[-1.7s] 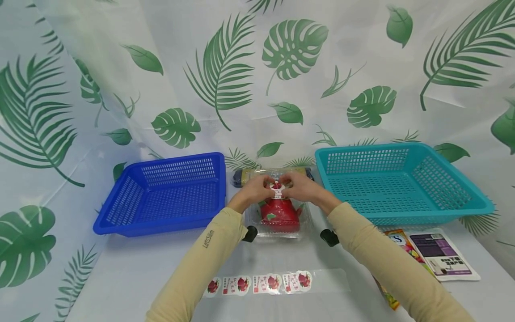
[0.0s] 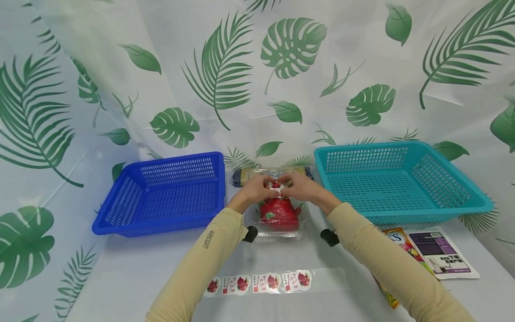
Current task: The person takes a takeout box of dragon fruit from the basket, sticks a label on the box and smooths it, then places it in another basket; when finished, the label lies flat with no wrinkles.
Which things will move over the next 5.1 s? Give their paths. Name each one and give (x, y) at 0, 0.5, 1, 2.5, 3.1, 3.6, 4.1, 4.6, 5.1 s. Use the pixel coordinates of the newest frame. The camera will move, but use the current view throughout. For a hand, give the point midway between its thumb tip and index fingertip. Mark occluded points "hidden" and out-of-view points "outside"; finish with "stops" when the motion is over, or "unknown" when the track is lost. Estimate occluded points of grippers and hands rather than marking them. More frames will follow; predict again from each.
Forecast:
clear plastic takeout box of dragon fruit: (277, 207) (277, 207) (277, 207) (275, 207) (276, 207) (276, 207) (280, 197) (286, 187) (295, 180)
left hand: (286, 188) (278, 178) (267, 191) (266, 196) (266, 196) (268, 197) (272, 187) (278, 178) (286, 172)
right hand: (288, 187) (293, 181) (300, 189) (303, 196) (302, 199) (302, 197) (309, 187) (318, 176) (328, 167)

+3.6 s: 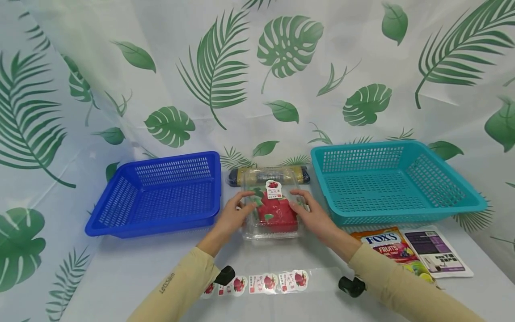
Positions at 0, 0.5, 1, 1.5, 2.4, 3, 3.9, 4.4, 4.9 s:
clear plastic takeout box of dragon fruit: (273, 207) (277, 197) (283, 187) (291, 180) (327, 140) (357, 150) (373, 182) stops
left hand: (264, 197) (269, 187) (275, 178) (282, 172) (333, 192) (342, 188) stops
right hand: (299, 197) (306, 187) (314, 176) (325, 167) (366, 137) (394, 140) (406, 168) (404, 175) (403, 176)

